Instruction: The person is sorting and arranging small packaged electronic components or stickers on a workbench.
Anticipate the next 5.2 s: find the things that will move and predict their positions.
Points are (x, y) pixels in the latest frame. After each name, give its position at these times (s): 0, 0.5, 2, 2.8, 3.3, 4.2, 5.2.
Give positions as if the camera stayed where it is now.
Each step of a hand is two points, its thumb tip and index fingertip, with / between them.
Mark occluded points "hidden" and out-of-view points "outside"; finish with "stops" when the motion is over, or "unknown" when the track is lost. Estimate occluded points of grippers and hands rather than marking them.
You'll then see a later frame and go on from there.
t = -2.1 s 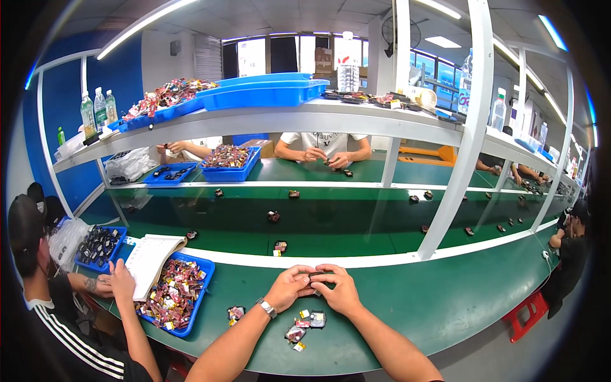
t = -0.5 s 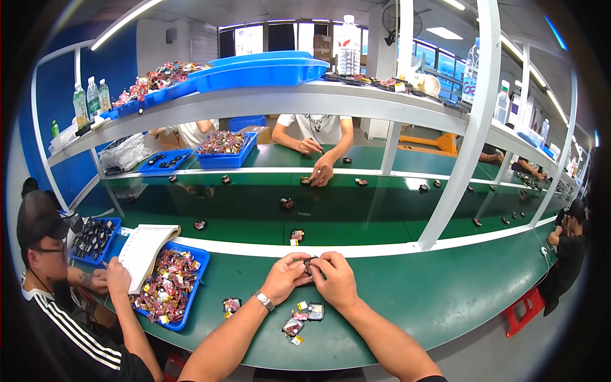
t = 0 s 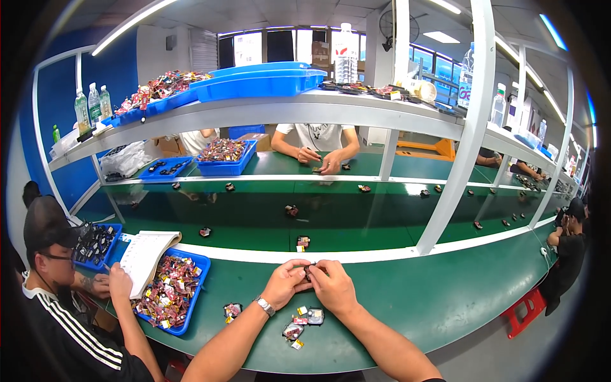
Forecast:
black electronic module with wires and battery: (308, 272) (308, 272) (310, 273) (318, 275) (399, 168) hidden hidden
black electronic module with yellow-tipped battery: (303, 244) (303, 244) (303, 244) (303, 244) (303, 244) (352, 241) (308, 267)
black electronic module with ribbon cable: (291, 210) (291, 210) (291, 210) (291, 210) (291, 210) (291, 210) (349, 210)
right hand: (314, 275)/(312, 269) (313, 274)/(312, 269) (314, 276)/(315, 269) (317, 274)/(320, 267) (402, 158)/(406, 152) (345, 246)/(362, 240) (345, 220)/(355, 205)

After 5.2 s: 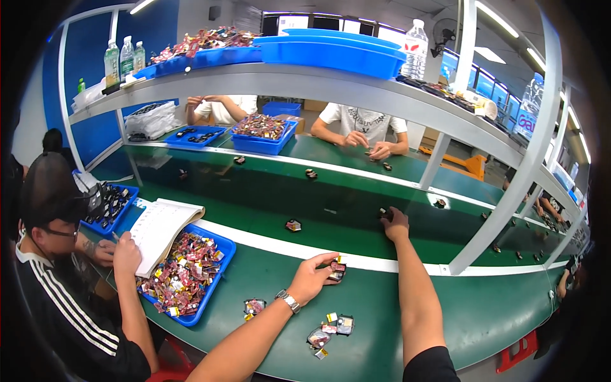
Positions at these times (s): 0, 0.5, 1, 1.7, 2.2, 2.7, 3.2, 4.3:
black electronic module with ribbon cable: (385, 214) (356, 300) stops
right hand: (375, 223)/(387, 209) (355, 292)/(354, 269) (343, 277)/(347, 271) (339, 279)/(338, 276) (336, 281)/(337, 277) (333, 280)/(333, 275) (332, 280)/(331, 270) (328, 279)/(329, 268)

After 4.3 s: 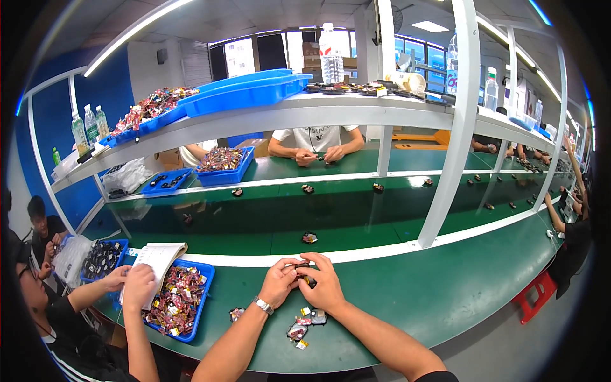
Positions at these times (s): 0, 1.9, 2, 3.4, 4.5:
black electronic module with yellow-tipped battery: (304, 268) (289, 273) (287, 272) (369, 232) (381, 238)
black electronic module with red wires: (309, 238) (309, 238) (309, 238) (309, 238) (281, 277)
left hand: (297, 272)/(298, 263) (301, 271)/(305, 263) (301, 271)/(305, 263) (307, 270)/(310, 260) (298, 266)/(305, 257)
right hand: (301, 280)/(299, 270) (309, 274)/(308, 268) (309, 274)/(308, 267) (369, 234)/(375, 225) (312, 279)/(314, 265)

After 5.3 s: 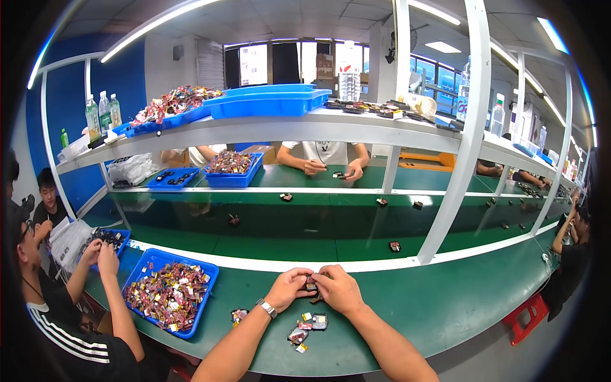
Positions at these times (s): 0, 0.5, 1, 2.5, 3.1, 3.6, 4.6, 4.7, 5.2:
black electronic module with red wires: (311, 284) (312, 283) (315, 283) (313, 278) (313, 276) (313, 281) (313, 282) (312, 282) (335, 253)
left hand: (305, 277)/(312, 273) (306, 278)/(313, 273) (311, 283)/(315, 273) (305, 278)/(310, 272) (307, 276)/(311, 270) (308, 278)/(314, 271) (309, 279)/(313, 272) (308, 279)/(313, 271) (302, 272)/(302, 264)
right hand: (318, 283)/(317, 276) (317, 288)/(316, 283) (318, 286)/(317, 284) (314, 287)/(312, 280) (313, 285)/(311, 279) (316, 283)/(317, 278) (316, 282)/(315, 278) (316, 283)/(315, 278) (327, 257)/(330, 249)

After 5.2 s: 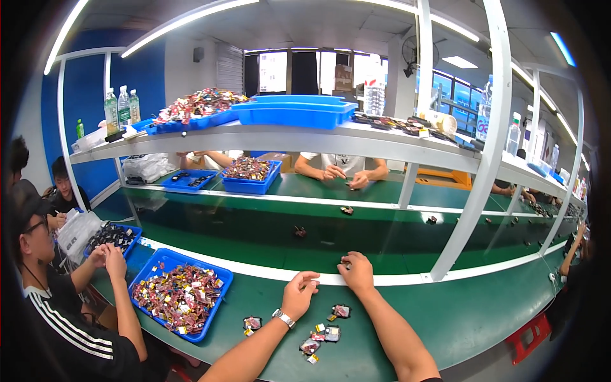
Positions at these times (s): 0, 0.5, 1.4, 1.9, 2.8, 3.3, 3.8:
black electronic module with red wires: (346, 265) (371, 263) stops
black electronic module with red wires: (300, 231) (285, 226) (319, 293) (338, 290) stops
left hand: (315, 282)/(316, 274) (319, 284)/(318, 281) (320, 286)/(330, 283) (321, 291)/(329, 287) (322, 294)/(329, 288) (319, 292)/(324, 286) (316, 291)/(320, 285)
right hand: (340, 269)/(344, 261) (308, 242)/(319, 227) (332, 305)/(329, 286) (333, 303)/(330, 296) (328, 301)/(327, 297) (325, 298)/(324, 294) (323, 300)/(320, 292)

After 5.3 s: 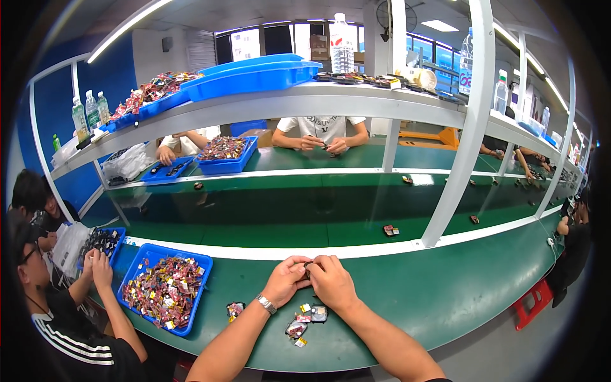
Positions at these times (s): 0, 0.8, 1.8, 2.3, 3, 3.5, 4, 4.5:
black electronic module with ribbon cable: (319, 293) (319, 293) (319, 293) (312, 282) (309, 269) stops
black electronic module with red wires: (307, 270) (310, 269) (355, 226) stops
right hand: (313, 274)/(311, 269) (314, 272)/(312, 267) (337, 255)/(341, 253) (327, 286)/(326, 267) (314, 279)/(312, 270) (314, 280)/(312, 275) (311, 280)/(311, 277) (310, 277)/(308, 272)

